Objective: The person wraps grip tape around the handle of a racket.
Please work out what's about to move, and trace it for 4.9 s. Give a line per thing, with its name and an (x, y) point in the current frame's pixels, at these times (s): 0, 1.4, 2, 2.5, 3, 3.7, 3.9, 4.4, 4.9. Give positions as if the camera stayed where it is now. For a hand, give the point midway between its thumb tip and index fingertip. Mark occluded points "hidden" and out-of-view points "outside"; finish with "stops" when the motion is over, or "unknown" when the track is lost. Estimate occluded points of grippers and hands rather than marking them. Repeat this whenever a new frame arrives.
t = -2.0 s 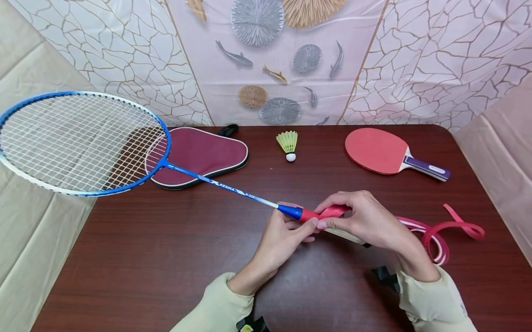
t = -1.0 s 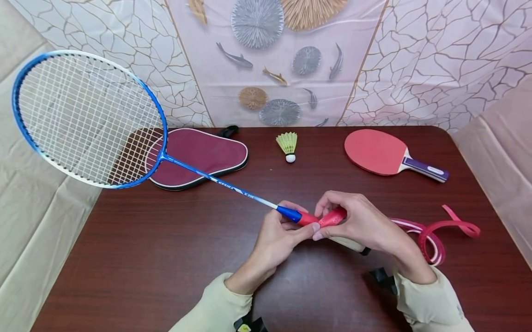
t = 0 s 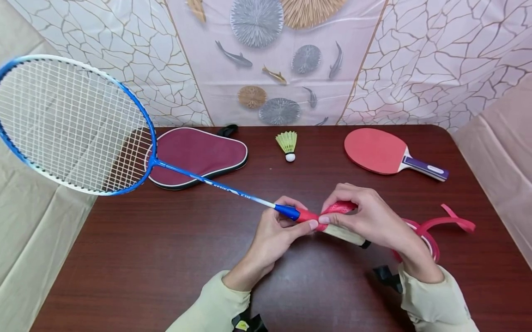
blue and white badminton racket: (154, 161) (147, 171) (138, 187) (137, 181) (144, 178) (142, 182) (143, 173) (137, 194) (128, 203)
red grip tape: (338, 208) (335, 214) (334, 217) (334, 217) (339, 212) (338, 216) (335, 216) (331, 217) (335, 214)
right hand: (327, 217) (320, 222) (323, 224) (325, 225) (328, 222) (325, 224) (324, 223) (319, 226) (325, 223)

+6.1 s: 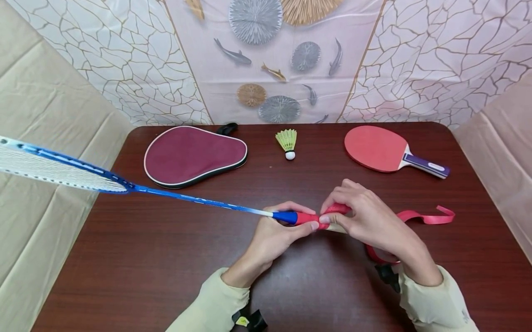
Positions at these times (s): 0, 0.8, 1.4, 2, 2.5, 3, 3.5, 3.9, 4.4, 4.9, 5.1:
blue and white badminton racket: (134, 187) (135, 172) (137, 184) (141, 165) (136, 160) (131, 160) (137, 155) (141, 160) (138, 162) (144, 160) (143, 160)
left hand: (321, 217) (310, 215) (312, 215) (311, 210) (308, 209) (304, 206) (306, 207) (306, 207) (305, 205) (304, 207) (306, 209)

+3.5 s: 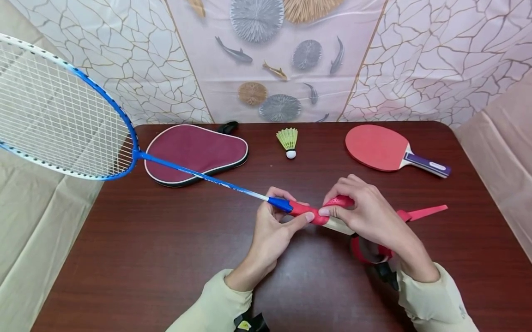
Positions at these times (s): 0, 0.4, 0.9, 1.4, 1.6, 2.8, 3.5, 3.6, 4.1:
blue and white badminton racket: (138, 154) (141, 158) (139, 161) (144, 158) (143, 158) (143, 155) (145, 152) (146, 150) (153, 145)
red grip tape: (338, 203) (333, 207) (332, 210) (331, 212) (331, 215) (334, 215) (344, 208) (344, 208) (339, 214)
right hand: (327, 209) (323, 213) (320, 218) (319, 220) (321, 221) (327, 223) (332, 216) (332, 217) (327, 223)

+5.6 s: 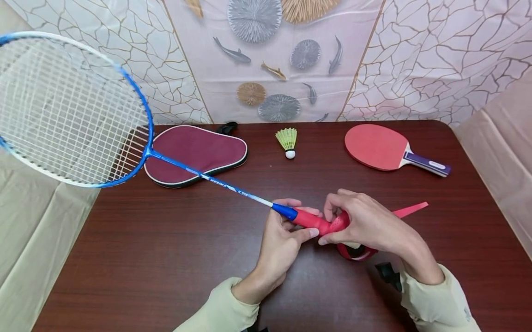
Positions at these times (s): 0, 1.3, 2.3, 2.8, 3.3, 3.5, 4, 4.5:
blue and white badminton racket: (150, 151) (143, 164) (139, 157) (134, 157) (141, 152) (141, 153) (151, 115) (153, 131)
red grip tape: (338, 223) (336, 222) (345, 210) (343, 212) (341, 218) (341, 217) (344, 213) (338, 222)
right hand: (329, 231) (330, 228) (337, 220) (332, 221) (328, 227) (328, 227) (331, 223) (329, 231)

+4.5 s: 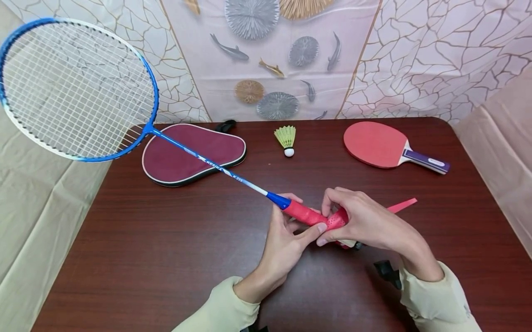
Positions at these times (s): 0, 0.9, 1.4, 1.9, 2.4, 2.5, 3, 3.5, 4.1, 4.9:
blue and white badminton racket: (150, 129) (144, 137) (146, 139) (131, 150) (146, 140) (146, 134) (140, 120) (127, 135) (146, 144) (128, 147)
red grip tape: (337, 220) (350, 208) (348, 207) (342, 211) (342, 213) (342, 213) (337, 215) (345, 212) (337, 222) (344, 216)
left hand: (317, 212) (312, 209) (313, 210) (313, 212) (315, 213) (315, 212) (307, 207) (313, 206) stops
right hand: (328, 229) (337, 218) (336, 215) (330, 220) (331, 223) (330, 223) (324, 226) (331, 223) (328, 228) (336, 224)

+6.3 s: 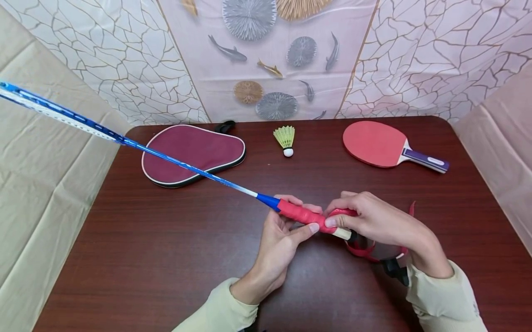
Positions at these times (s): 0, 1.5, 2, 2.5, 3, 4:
blue and white badminton racket: (125, 141) (115, 193) (116, 171) (116, 167) (111, 170) (110, 172)
left hand: (314, 213) (321, 221) (323, 220) (321, 220) stops
right hand: (329, 224) (333, 229) (332, 232) (342, 229) (341, 223) (331, 230)

